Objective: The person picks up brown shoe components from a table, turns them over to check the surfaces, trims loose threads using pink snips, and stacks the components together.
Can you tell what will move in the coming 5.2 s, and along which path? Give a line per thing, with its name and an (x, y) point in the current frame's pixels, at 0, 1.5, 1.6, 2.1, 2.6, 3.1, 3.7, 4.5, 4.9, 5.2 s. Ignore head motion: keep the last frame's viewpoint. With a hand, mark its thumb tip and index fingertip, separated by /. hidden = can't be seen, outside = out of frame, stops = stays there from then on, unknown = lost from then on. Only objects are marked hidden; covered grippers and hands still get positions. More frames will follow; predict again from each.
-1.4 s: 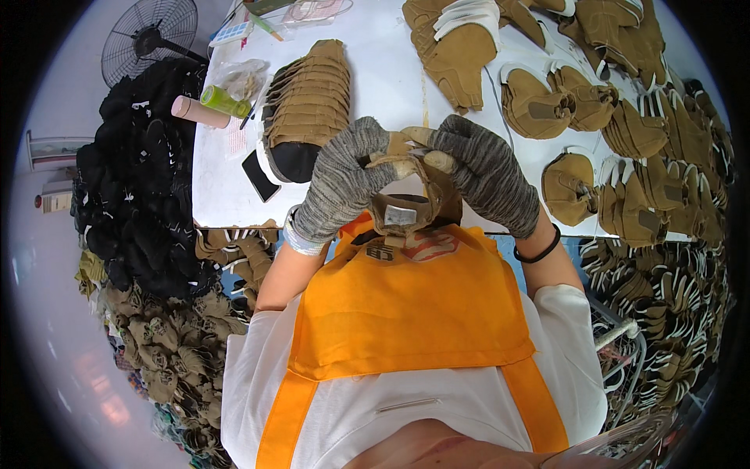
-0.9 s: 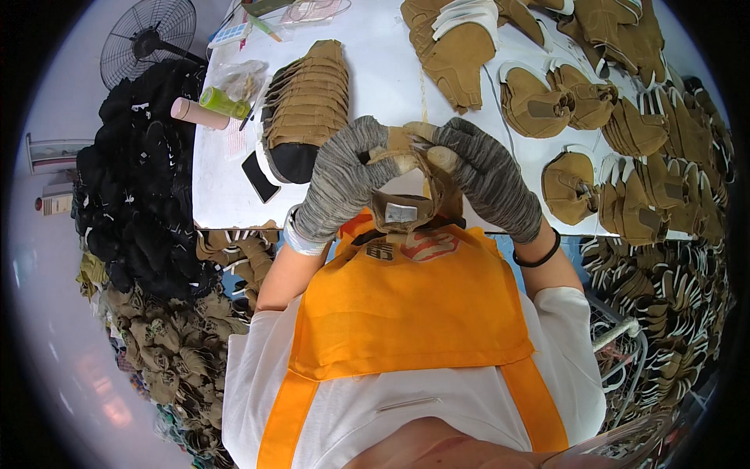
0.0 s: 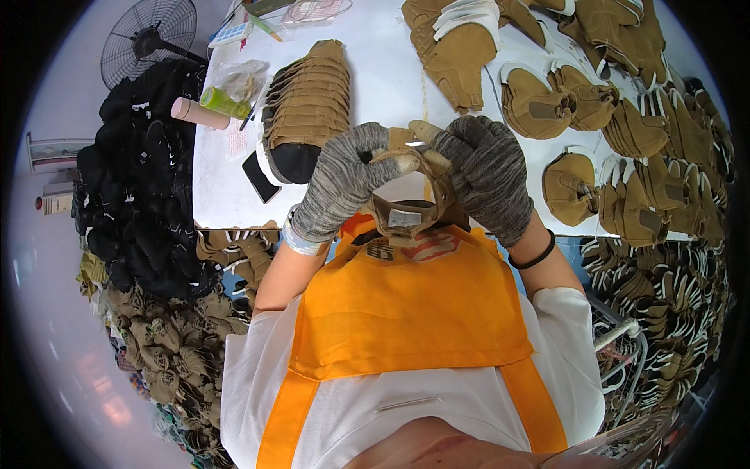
brown shoe upper: (429, 188) (410, 197) stops
pink thread snips: (418, 144) (426, 166) stops
left hand: (411, 165)/(397, 162) (400, 142)/(390, 162) (400, 143)/(392, 161) (397, 141)/(396, 149) (402, 144)/(392, 165) (391, 153)/(395, 146) (393, 153)/(402, 137) (402, 142)/(400, 148) stops
right hand: (438, 167)/(424, 130) (437, 176)/(425, 146) (437, 179)/(424, 152) (448, 177)/(433, 153) (444, 181)/(428, 157) (448, 182)/(436, 149) (440, 193)/(428, 161) (444, 190)/(432, 154) (446, 186)/(435, 152) (443, 183)/(435, 153)

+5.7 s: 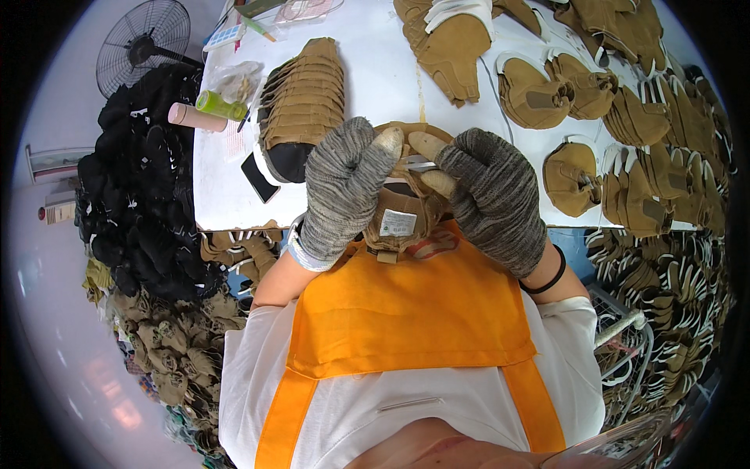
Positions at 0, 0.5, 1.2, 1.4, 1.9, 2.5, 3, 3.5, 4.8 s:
left hand: (398, 139)/(389, 158) (398, 145)/(395, 156) (394, 139)/(392, 148) (395, 140)/(392, 149) (399, 146)/(395, 154) (401, 141)/(398, 149) stops

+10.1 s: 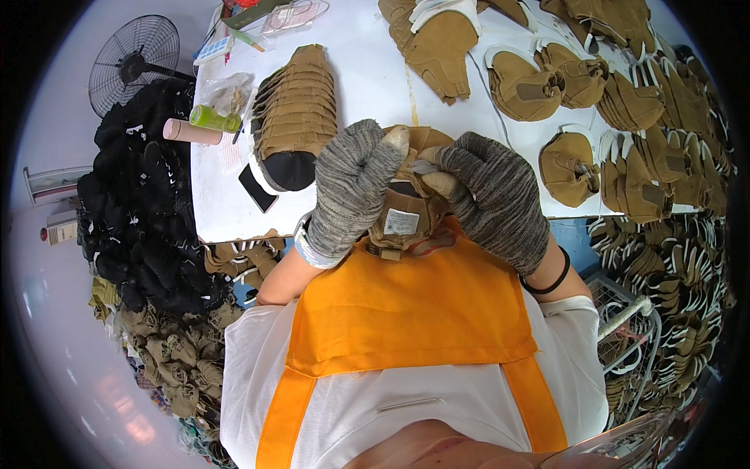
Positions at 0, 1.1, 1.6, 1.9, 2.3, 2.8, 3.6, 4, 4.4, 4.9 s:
brown shoe upper: (408, 191) (415, 138) (397, 137) (391, 149) (382, 154) (386, 155) (389, 150) stops
pink thread snips: (424, 168) (434, 150) (489, 148) (497, 171) (447, 150) (440, 165) (439, 165) (436, 160) (444, 157) (441, 156)
left hand: (400, 143)/(400, 152) (403, 185)/(397, 163) (396, 196)/(391, 180) (398, 211)/(387, 191) (399, 225)/(392, 203) (401, 225)/(397, 212) (398, 225)/(400, 208) (394, 226)/(397, 204) (395, 226)/(398, 209) (398, 221)/(404, 207)
right hand: (437, 178)/(435, 156) (439, 142)/(430, 122) (493, 132)/(479, 90) (458, 162)/(444, 124) (409, 180)/(400, 158) (402, 193)/(397, 178) (406, 196)/(389, 177) (407, 198)/(390, 178) (406, 198)/(398, 176) (406, 195)/(397, 177)

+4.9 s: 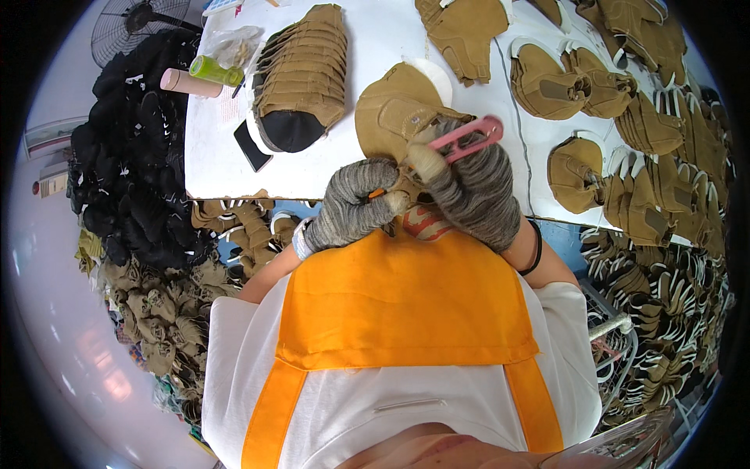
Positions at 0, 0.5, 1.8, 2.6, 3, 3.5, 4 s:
pink thread snips: (459, 141) (454, 139) (504, 129) (431, 184) (502, 142) (467, 139) (466, 124)
left hand: (400, 202)/(408, 187) (401, 201)/(404, 183) (397, 197)/(404, 174) (405, 189)/(405, 164) (400, 175)/(399, 157) (399, 175)/(405, 167) (399, 174)/(407, 168)
right hand: (415, 176)/(407, 155) (417, 172)/(402, 150) (458, 140)/(443, 114) (429, 174)/(406, 142) (444, 132)/(442, 87) (408, 159)/(404, 138) (412, 148)/(405, 132)

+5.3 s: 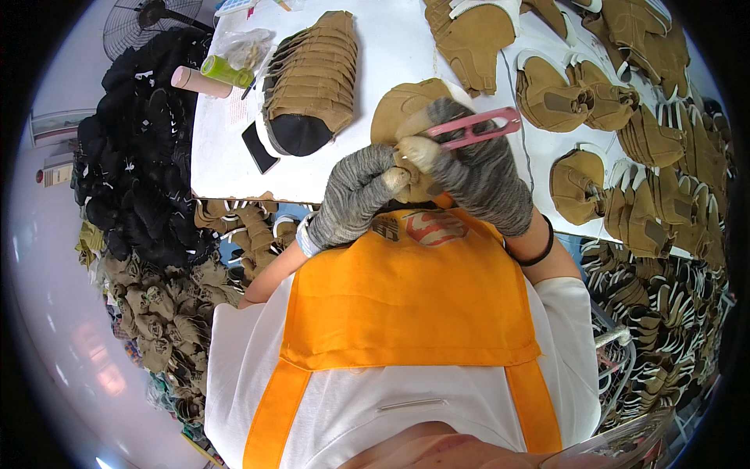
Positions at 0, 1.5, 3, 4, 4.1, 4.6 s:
brown shoe upper: (408, 132) (405, 131) (403, 146) (406, 116) (403, 108) (411, 96)
pink thread snips: (466, 130) (467, 131) (460, 113) (497, 153) (498, 149) (503, 149)
left hand: (401, 178)/(412, 175) (396, 178)/(407, 167) (385, 177)/(402, 167) (357, 116)/(372, 117) (353, 114)/(365, 107) (331, 131)/(355, 135)
right hand: (421, 162)/(396, 143) (412, 158)/(400, 146) (401, 145)/(398, 131) (494, 160)/(504, 162) (493, 147)/(497, 148) (439, 111)/(429, 95)

